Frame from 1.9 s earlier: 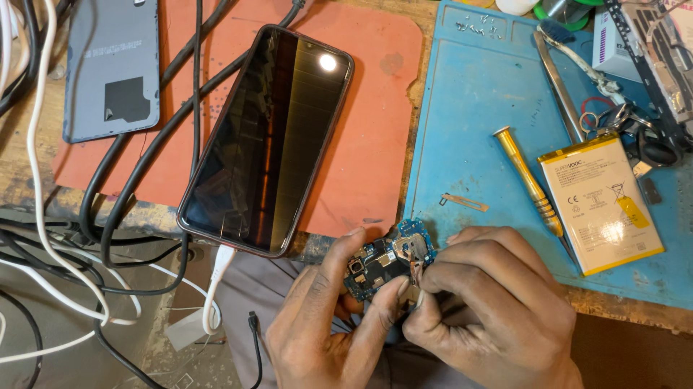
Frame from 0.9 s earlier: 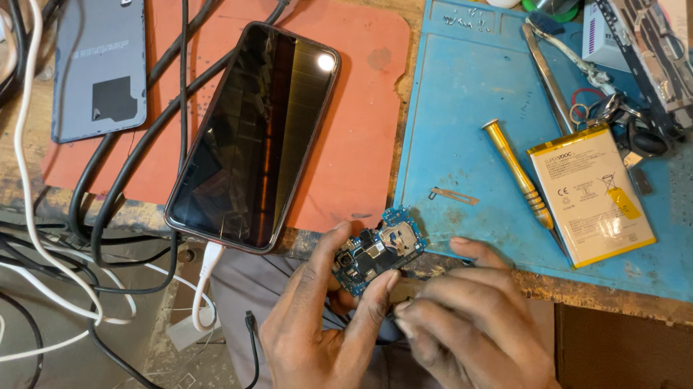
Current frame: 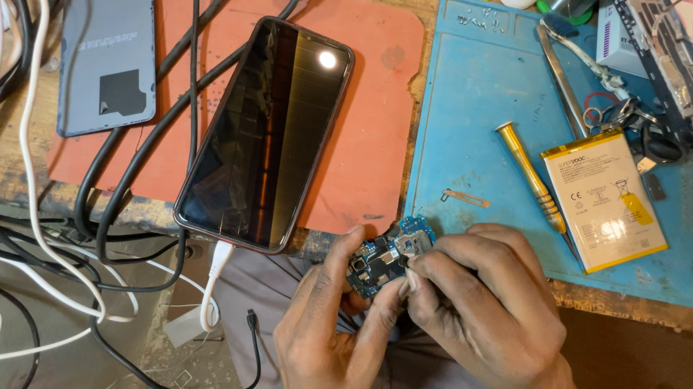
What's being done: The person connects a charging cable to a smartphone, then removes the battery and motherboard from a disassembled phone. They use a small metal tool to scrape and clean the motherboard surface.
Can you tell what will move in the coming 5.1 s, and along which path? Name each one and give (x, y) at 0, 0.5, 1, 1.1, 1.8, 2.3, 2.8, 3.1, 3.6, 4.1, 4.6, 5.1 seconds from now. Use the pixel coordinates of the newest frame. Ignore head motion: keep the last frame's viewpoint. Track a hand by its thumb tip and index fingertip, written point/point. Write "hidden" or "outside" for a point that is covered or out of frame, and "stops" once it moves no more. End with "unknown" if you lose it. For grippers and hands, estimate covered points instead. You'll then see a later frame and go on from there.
blue phone motherboard: (390, 257) (392, 257) (393, 255) (390, 256) (397, 258) (410, 226) (417, 211) (421, 208) (378, 211) (391, 200) stops
thin metal scraper blade: (467, 199) (467, 199) (467, 199) (467, 199) (467, 199) (464, 198) (463, 209) (474, 216) (448, 217) (412, 198) (411, 213) (408, 221)
black and copper foil sticker: (392, 266) (412, 271) (484, 351) (484, 349) hidden hidden hidden hidden hidden hidden hidden hidden
left hand: (396, 287)/(353, 225) (395, 287)/(354, 226) (400, 289)/(344, 219) (400, 288)/(342, 219) (406, 296)/(356, 226) (417, 265)/(370, 191) (416, 247)/(367, 170) (412, 248)/(373, 185) (387, 253)/(330, 195) (391, 250)/(340, 203) stops
right hand: (412, 261)/(428, 251) (416, 286)/(433, 279) (491, 352)/(514, 341) (489, 353)/(514, 340) (480, 335)/(489, 322) (489, 227)/(542, 161) (477, 233)/(486, 174) (500, 224)/(518, 210) (495, 235)/(500, 208) (453, 218)/(452, 193) (441, 229)/(440, 201) (429, 235)/(433, 205)

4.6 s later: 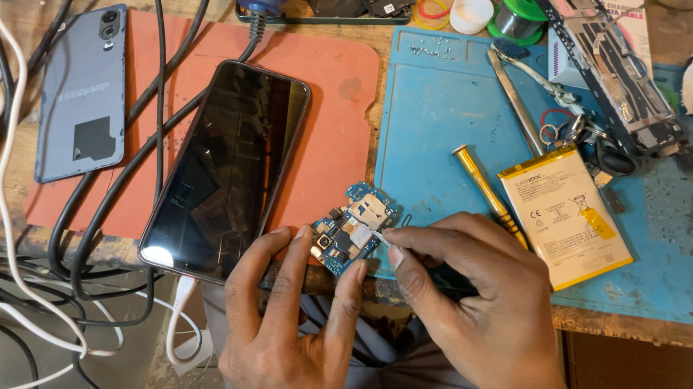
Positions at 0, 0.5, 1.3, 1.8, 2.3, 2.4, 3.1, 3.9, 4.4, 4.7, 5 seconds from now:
thin metal scraper blade: (381, 238) (377, 245) (381, 237) (381, 240) (384, 242) (383, 249) (405, 235) (390, 235) (387, 238) (385, 240) (379, 255)
right hand: (401, 256)/(398, 229) (392, 261)/(393, 233) (394, 256)/(396, 235) (397, 262)/(396, 240) (398, 257)/(398, 233) (397, 254)/(399, 232) (417, 241)/(431, 227) (402, 248)/(411, 231) (397, 249)/(406, 234) (398, 255)/(401, 237) (396, 259)/(397, 244)

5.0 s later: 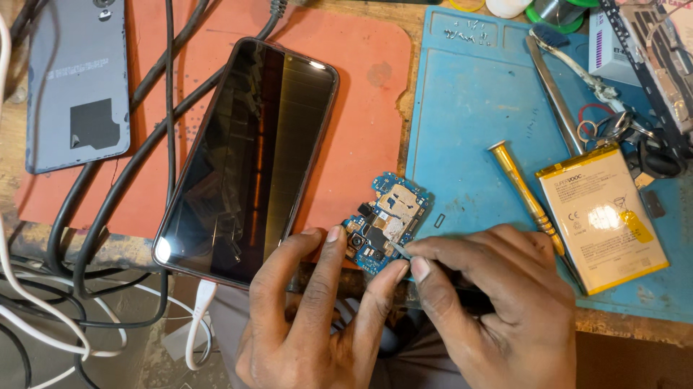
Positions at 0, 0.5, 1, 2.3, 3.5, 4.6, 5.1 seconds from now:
blue phone motherboard: (387, 225) (386, 225) (386, 226) (388, 226) (402, 254) (410, 245) (412, 245)
thin metal scraper blade: (403, 252) (414, 236) (414, 237) (405, 255) (449, 265) (438, 271) (438, 268)
left hand: (395, 272)/(332, 235) (394, 272)/(333, 233) (390, 275)/(332, 233) (389, 275)/(332, 233) (395, 299)/(339, 223) (391, 284)/(352, 221) (399, 277)/(355, 210)
right hand: (422, 257)/(424, 242) (431, 247)/(438, 230) (431, 248)/(431, 228) (421, 269)/(432, 241) (464, 280)/(473, 258) (456, 293)/(468, 273) (452, 289)/(464, 269)

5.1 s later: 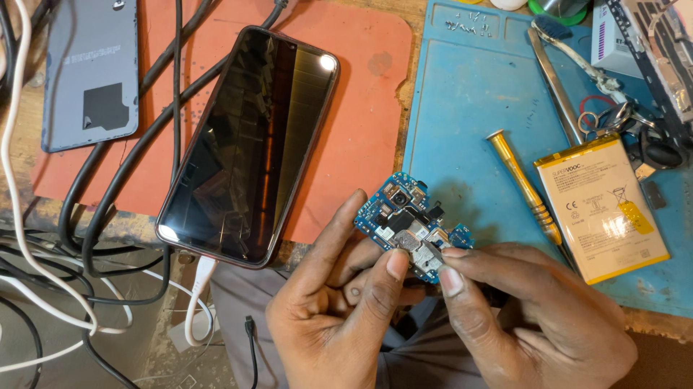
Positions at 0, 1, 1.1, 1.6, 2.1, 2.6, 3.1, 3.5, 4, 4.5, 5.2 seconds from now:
blue phone motherboard: (412, 229) (407, 232) (408, 232) (412, 232) (412, 230) (409, 231) (408, 232) (418, 228) (413, 229) (410, 227) (404, 257)
thin metal scraper blade: (436, 253) (426, 255) (425, 253) (432, 260) (431, 258) (422, 259) (420, 259) (422, 277) (450, 260) (475, 254) (474, 252)
left hand: (397, 259)/(356, 196) (391, 262)/(359, 204) (392, 261)/(359, 203) (393, 259)/(360, 203) (394, 261)/(360, 201) (391, 262)/(357, 205) (391, 260)/(363, 205) (397, 261)/(373, 205) (391, 262)/(355, 197) (395, 262)/(339, 187) (420, 289)/(350, 199)
right hand: (449, 273)/(461, 254) (444, 272)/(452, 247) (442, 272)/(450, 247) (448, 272)/(458, 253) (442, 275)/(454, 256) (436, 277)/(447, 250) (435, 281)/(436, 255) (441, 295)/(449, 271) (467, 284)/(478, 262) (495, 274)/(506, 257) (492, 266)/(504, 257)

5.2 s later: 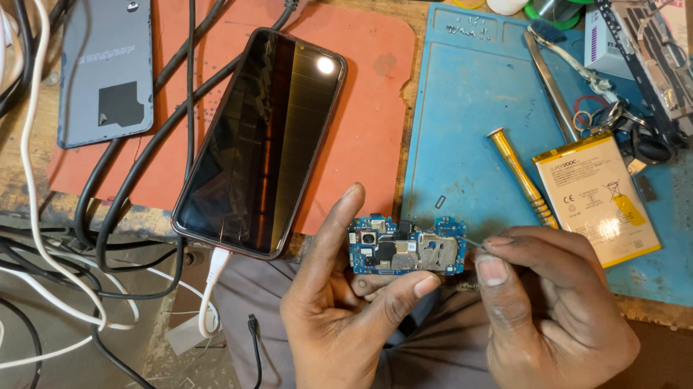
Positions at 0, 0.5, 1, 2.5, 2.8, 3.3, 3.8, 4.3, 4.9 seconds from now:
blue phone motherboard: (407, 247) (403, 246) (408, 249) (407, 254) (409, 254) (411, 259) (392, 245) (383, 241) (403, 249)
thin metal scraper blade: (473, 243) (461, 252) (464, 243) (446, 265) (458, 264) (455, 262) (474, 283) (441, 292) (462, 244)
left hand: (422, 278)/(355, 193) (428, 277)/(364, 213) (432, 276)/(378, 215) (425, 280)/(373, 219) (426, 280)/(377, 224) (434, 283)/(382, 229) (417, 274)/(352, 213) (408, 268)/(345, 206) (424, 276)/(362, 219)
right hand: (490, 256)/(502, 247) (472, 265)/(491, 247) (463, 254)/(486, 233) (456, 273)/(475, 254) (468, 275)/(485, 258) (465, 278)/(481, 259) (486, 295)/(500, 279) (462, 303)/(474, 281) (481, 269)/(495, 248)

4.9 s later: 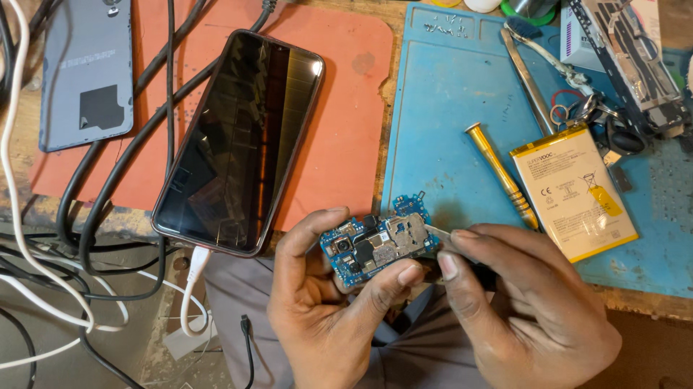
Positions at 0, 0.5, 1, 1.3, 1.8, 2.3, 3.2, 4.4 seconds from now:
thin metal scraper blade: (440, 234) (428, 242) (427, 245) (430, 245) (422, 245) (429, 248) (429, 243) (441, 250)
left hand: (401, 267)/(340, 213) (403, 268)/(343, 216) (406, 268)/(344, 217) (408, 269)/(343, 217) (413, 267)/(344, 222) (413, 265)/(343, 226) (419, 268)/(349, 234) (412, 277)/(346, 226)
right hand: (458, 259)/(471, 237) (445, 257)/(460, 240) (448, 255)/(459, 238) (448, 265)/(462, 246) (429, 270)/(445, 251) (431, 267)/(446, 255) (440, 260)/(455, 246) (468, 262)/(470, 241)

